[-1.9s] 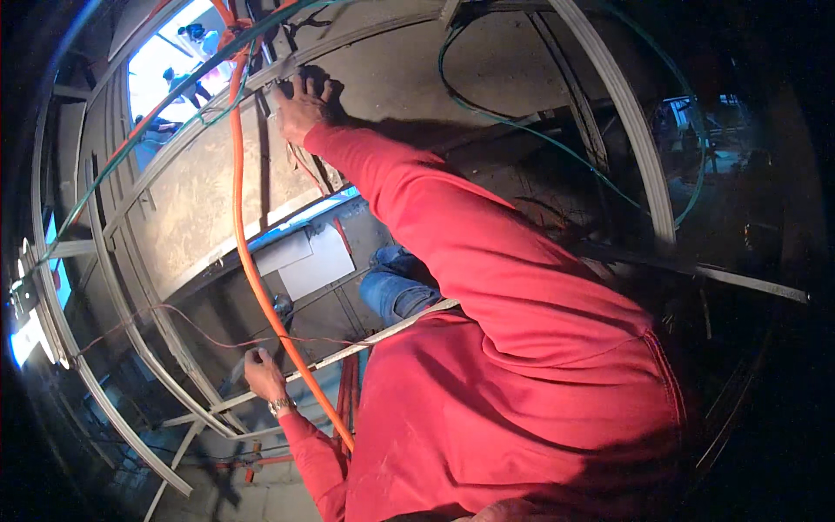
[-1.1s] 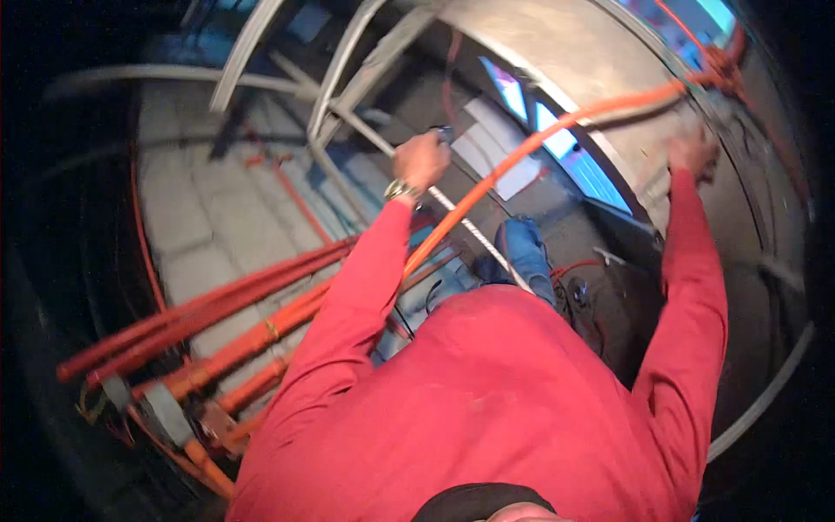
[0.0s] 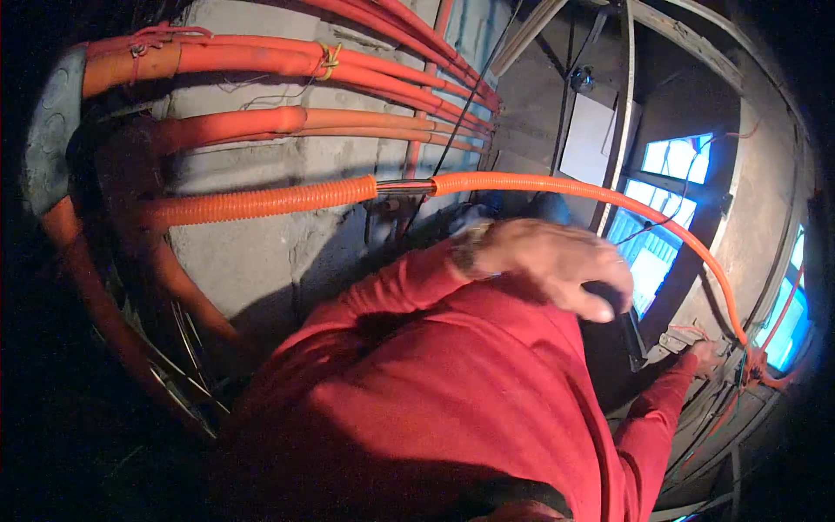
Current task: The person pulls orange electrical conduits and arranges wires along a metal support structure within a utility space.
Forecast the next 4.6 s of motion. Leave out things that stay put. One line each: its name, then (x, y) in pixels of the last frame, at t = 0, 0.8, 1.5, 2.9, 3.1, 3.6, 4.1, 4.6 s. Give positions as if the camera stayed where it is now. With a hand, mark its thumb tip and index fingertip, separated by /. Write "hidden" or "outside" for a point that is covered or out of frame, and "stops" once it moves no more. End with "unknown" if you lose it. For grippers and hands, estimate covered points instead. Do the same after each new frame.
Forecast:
left hand: (603, 321)/(617, 306) (400, 211)/(398, 211) (420, 226)/(402, 209) (428, 222)/(411, 192) (434, 219)/(412, 197) (426, 218)/(406, 197) (428, 205)/(409, 186) (424, 191)/(443, 200)

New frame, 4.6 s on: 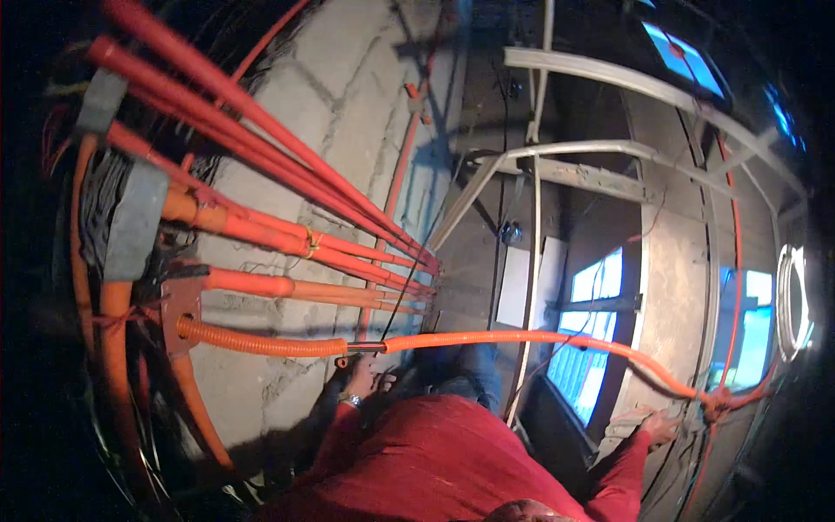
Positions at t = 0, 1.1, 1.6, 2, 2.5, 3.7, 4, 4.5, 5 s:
left hand: (371, 353)/(388, 361) (387, 366)/(377, 362) (384, 362)/(371, 355) (386, 360)/(375, 354) (376, 357)/(372, 357) stops

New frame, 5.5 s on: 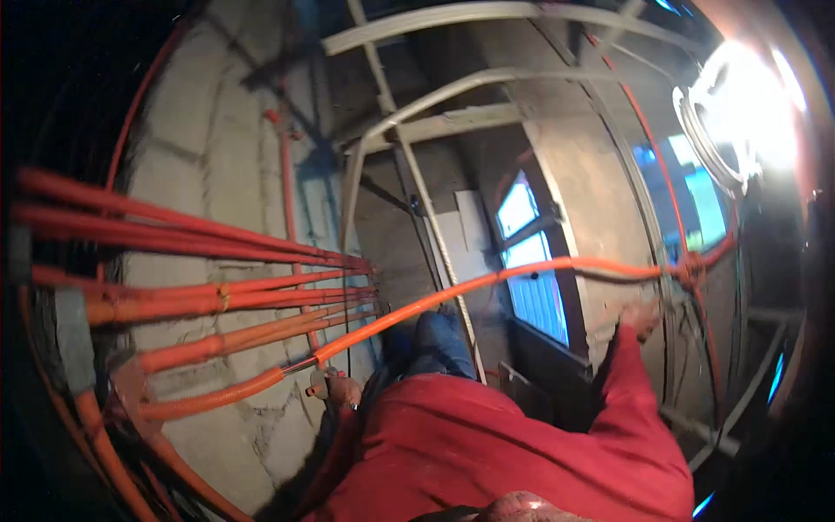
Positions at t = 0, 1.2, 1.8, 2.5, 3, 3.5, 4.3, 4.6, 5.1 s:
left hand: (343, 374)/(342, 381) (337, 372)/(337, 373) (347, 389)/(334, 374) (353, 392)/(339, 380) (345, 389)/(334, 372) (338, 386)/(328, 374) (337, 380)/(322, 370) (346, 377)/(331, 372) (338, 363)/(337, 367)
right hand: (637, 302)/(657, 299) (638, 303)/(658, 301) (643, 293)/(660, 292) (649, 289)/(668, 290) (646, 295)/(666, 294) (640, 295)/(661, 296) (638, 301)/(657, 300) (630, 304)/(658, 300) (643, 291)/(662, 290)

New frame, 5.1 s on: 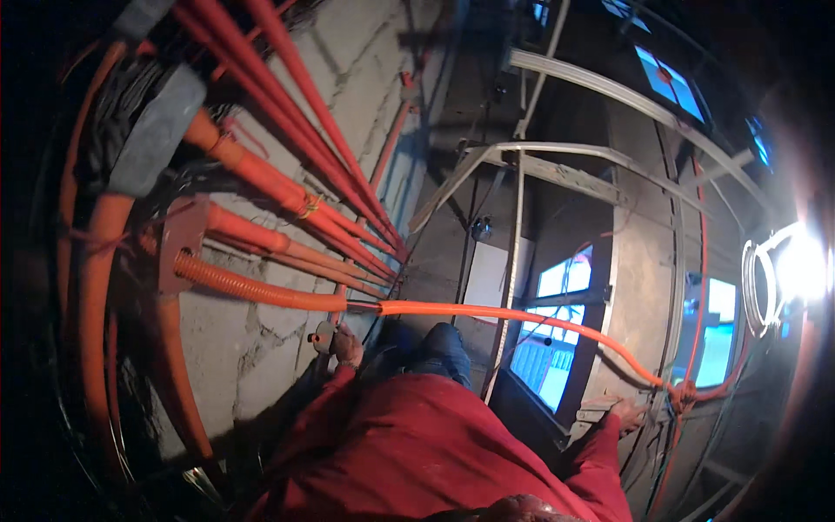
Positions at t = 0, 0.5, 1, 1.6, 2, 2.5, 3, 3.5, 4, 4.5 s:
left hand: (345, 324)/(340, 326) (348, 335)/(346, 333) (361, 345)/(359, 344) (353, 347)/(348, 337) (353, 348)/(348, 332) (349, 344)/(339, 327) (349, 341)/(340, 324) (352, 347)/(342, 332) stops

